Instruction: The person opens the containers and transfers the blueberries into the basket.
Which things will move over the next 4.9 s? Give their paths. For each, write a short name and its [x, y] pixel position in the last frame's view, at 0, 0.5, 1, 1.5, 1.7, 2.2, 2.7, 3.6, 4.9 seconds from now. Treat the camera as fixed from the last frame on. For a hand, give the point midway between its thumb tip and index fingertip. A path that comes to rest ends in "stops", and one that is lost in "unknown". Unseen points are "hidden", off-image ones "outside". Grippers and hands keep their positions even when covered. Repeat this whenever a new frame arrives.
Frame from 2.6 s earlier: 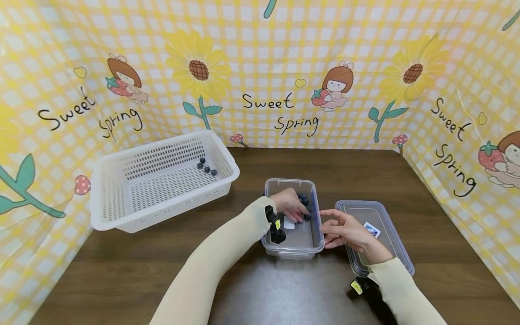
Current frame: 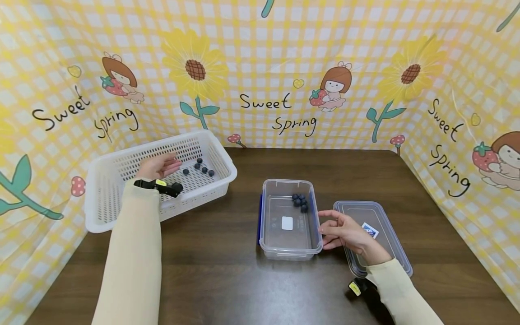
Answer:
blueberry: [304, 209] [304, 209] [304, 209] [304, 209] [304, 209] [304, 209] [305, 213] hidden [190, 156]
left hand: [171, 153] [196, 149] [247, 157] [282, 186] [290, 198] [295, 209] [300, 214] [279, 181] [185, 153]

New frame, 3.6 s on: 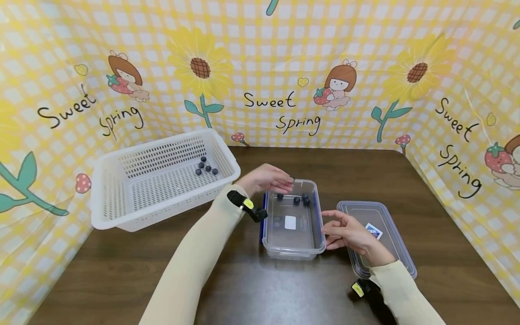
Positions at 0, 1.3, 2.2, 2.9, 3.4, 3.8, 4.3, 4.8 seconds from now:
blueberry: hidden [194, 154] hidden [203, 172] stops
left hand: [283, 180] [189, 151] [211, 146] [272, 169] [287, 188] [289, 196] [293, 204] [293, 192]

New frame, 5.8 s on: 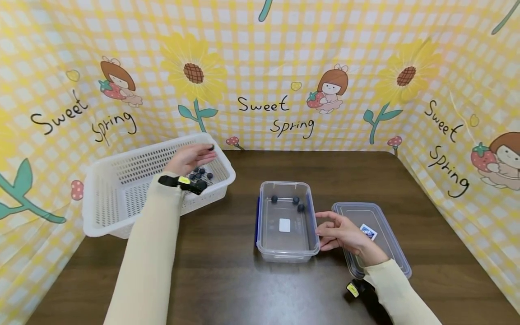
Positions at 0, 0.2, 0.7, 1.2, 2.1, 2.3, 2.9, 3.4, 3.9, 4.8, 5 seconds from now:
blueberry: [211, 147] [190, 150] [190, 168] stops
blueberry: [274, 199] [274, 199] [274, 199] [274, 199] [274, 199] [274, 199] [285, 204] [293, 206] [294, 208] [293, 191] [280, 175]
left hand: [206, 147] [185, 148] [168, 155] [199, 145] [267, 180] [271, 183] [281, 195] [286, 204] [289, 207] [284, 189] [271, 172]

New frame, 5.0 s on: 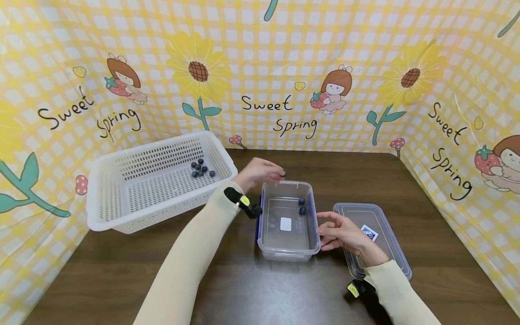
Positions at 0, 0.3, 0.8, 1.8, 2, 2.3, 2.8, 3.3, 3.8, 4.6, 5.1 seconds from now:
blueberry: [283, 174] [252, 149] [206, 147] [188, 165] [184, 168] [179, 174] stops
blueberry: [302, 210] [302, 210] [302, 210] [302, 210] [302, 210] [302, 210] [302, 210] [305, 213] [301, 207] [242, 150] [191, 159]
left hand: [274, 171] [243, 151] [199, 146] [208, 145] [233, 148] [267, 173] [293, 205] [299, 211] [294, 204] [233, 150] [186, 155]

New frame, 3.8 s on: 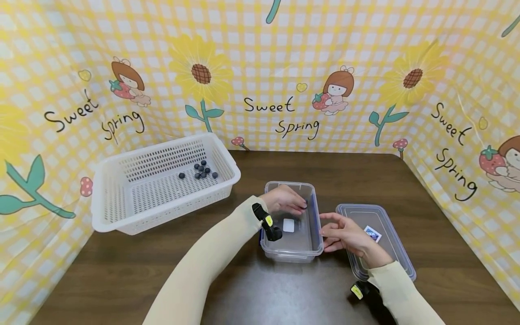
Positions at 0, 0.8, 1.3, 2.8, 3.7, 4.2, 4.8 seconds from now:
blueberry: [304, 208] [245, 151] [193, 160] [193, 165] stops
blueberry: [304, 203] [304, 203] [304, 203] [304, 203] [304, 203] [306, 200] [303, 188]
left hand: [297, 205] [236, 152] [189, 157] [256, 152] [295, 203] [298, 202] [297, 190]

